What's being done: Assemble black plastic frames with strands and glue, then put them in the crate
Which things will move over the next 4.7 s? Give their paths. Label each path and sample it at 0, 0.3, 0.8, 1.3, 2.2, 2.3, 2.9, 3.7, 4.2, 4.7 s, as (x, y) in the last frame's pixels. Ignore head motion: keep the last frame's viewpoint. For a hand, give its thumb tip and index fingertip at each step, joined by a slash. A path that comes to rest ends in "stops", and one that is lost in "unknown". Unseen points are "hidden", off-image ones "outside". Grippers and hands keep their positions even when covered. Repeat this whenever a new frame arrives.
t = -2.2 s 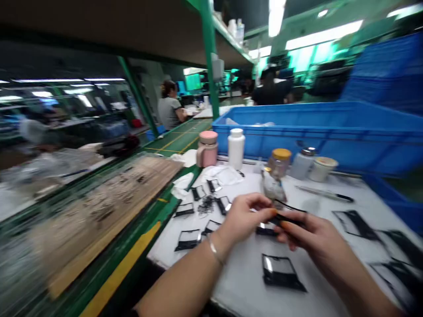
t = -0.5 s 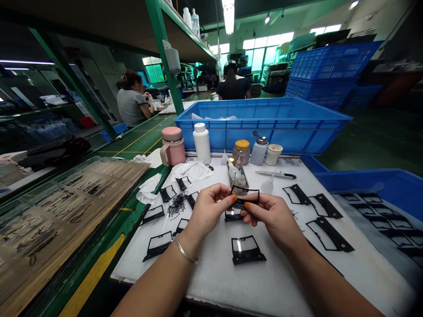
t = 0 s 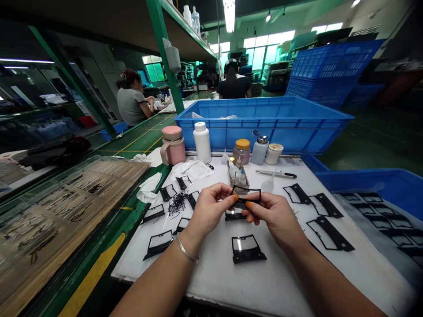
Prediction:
black plastic frame with clear window: (246, 197) (246, 197) (247, 197) (248, 196) (245, 200) (245, 202) (213, 191) (205, 257) stops
left hand: (242, 196)/(236, 198) (242, 196)/(237, 198) (243, 195)/(239, 196) (240, 194)/(239, 194) (234, 188)/(237, 193) (233, 187)/(237, 192) (204, 181)/(204, 181) unknown
right hand: (244, 202)/(239, 200) (245, 202)/(240, 199) (245, 201)/(241, 200) (247, 199)/(243, 199) (257, 189)/(246, 199) (253, 191)/(244, 201) (257, 186)/(251, 192) (253, 190)/(249, 194) (252, 191)/(249, 194) (251, 194)/(249, 194)

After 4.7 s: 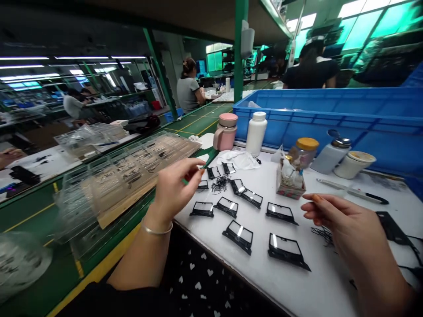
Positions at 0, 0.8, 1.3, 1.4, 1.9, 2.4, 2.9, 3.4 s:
black plastic frame with clear window: (213, 173) (213, 173) (213, 173) (214, 172) (290, 199) (293, 201) (293, 201) (293, 207)
left hand: (199, 175)/(202, 166) (196, 189)/(198, 188) (215, 166)/(212, 163) (214, 164)/(212, 160) (288, 195)/(278, 187) (214, 189)/(216, 192) (220, 189)/(224, 192) (277, 203)/(279, 210)
right hand: (311, 196)/(306, 197) (308, 198)/(304, 197) (310, 197)/(306, 197) (309, 197)/(303, 197) (296, 209)/(285, 196) (296, 203)/(290, 199) (297, 202)/(291, 198) (295, 206)/(295, 207)

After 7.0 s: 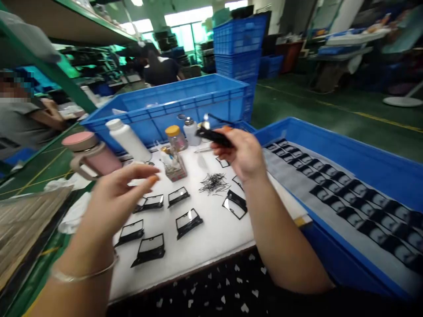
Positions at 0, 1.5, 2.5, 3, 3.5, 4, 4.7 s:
black plastic frame with clear window: (215, 132) (172, 180) stops
left hand: (157, 177)/(157, 172) (171, 185)/(170, 184) (167, 185)/(172, 180) (171, 186)/(172, 185) stops
right hand: (223, 127)/(214, 133) (171, 173)/(171, 181) (168, 177)/(169, 188) (169, 177)/(169, 185) (171, 177)/(169, 185) (169, 177)/(168, 185) (167, 178)/(168, 186)

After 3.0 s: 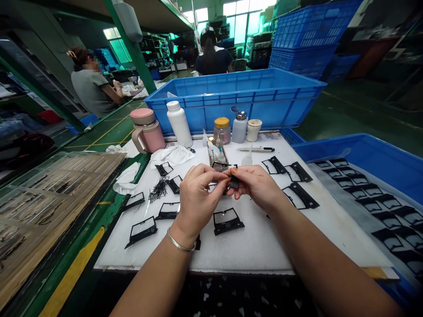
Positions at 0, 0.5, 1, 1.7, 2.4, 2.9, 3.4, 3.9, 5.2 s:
black plastic frame with clear window: (227, 176) (227, 176) (226, 177) (225, 176) (225, 176) (223, 176) (221, 175) (227, 176) (219, 173)
left hand: (227, 179)/(228, 178) (226, 179)/(227, 179) (226, 178)/(226, 179) (225, 177)/(225, 177) (224, 176)/(224, 177) (223, 175)/(223, 177) (222, 183)/(220, 172) (224, 175)/(216, 168) (221, 173)/(215, 170)
right hand: (228, 169)/(222, 177) (229, 170)/(221, 177) (228, 170)/(221, 177) (227, 171)/(221, 178) (227, 170)/(220, 177) (227, 170)/(220, 178) (225, 177)/(221, 177) stops

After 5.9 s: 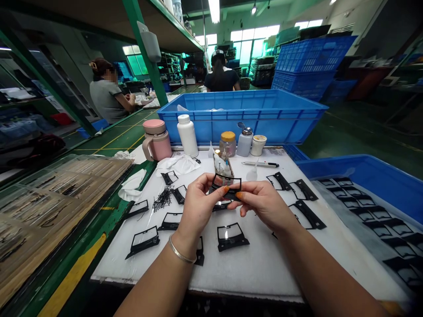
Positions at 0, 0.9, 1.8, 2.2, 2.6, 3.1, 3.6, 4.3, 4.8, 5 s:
black plastic frame with clear window: (227, 187) (226, 188) (144, 192) (151, 189) stops
black plastic frame with clear window: (169, 177) (169, 177) (169, 177) (169, 177) (170, 177) (213, 164) (285, 155) (276, 160) (245, 172) (237, 177)
left hand: (230, 187)/(223, 184) (229, 186)/(223, 184) (146, 182)/(145, 183) (152, 180)/(150, 178) (168, 168)/(164, 167) (200, 164)/(198, 160) (250, 198)/(252, 201) (257, 210)/(257, 215) (231, 186)/(240, 185) (231, 188)/(239, 193)

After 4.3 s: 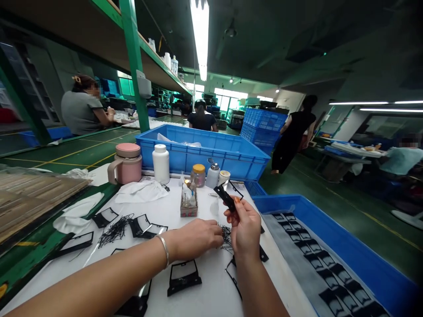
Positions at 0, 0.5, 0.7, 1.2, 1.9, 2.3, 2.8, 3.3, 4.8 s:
black plastic frame with clear window: (229, 195) (202, 204) (195, 208) (187, 215) (185, 216) (185, 217) (184, 216) (183, 218) (180, 220)
left hand: (214, 242)/(213, 248) (189, 216)/(197, 216) (188, 219)/(195, 224) (184, 221)/(187, 224) (184, 222)/(187, 224) (184, 221)/(185, 223) (183, 220)/(186, 222) (183, 221)/(186, 224) (184, 219)/(180, 201)
right hand: (235, 197)/(229, 198) (209, 205)/(206, 204) (202, 210)/(197, 209) (193, 217)/(187, 215) (190, 219)/(184, 217) (188, 224)/(182, 217) stops

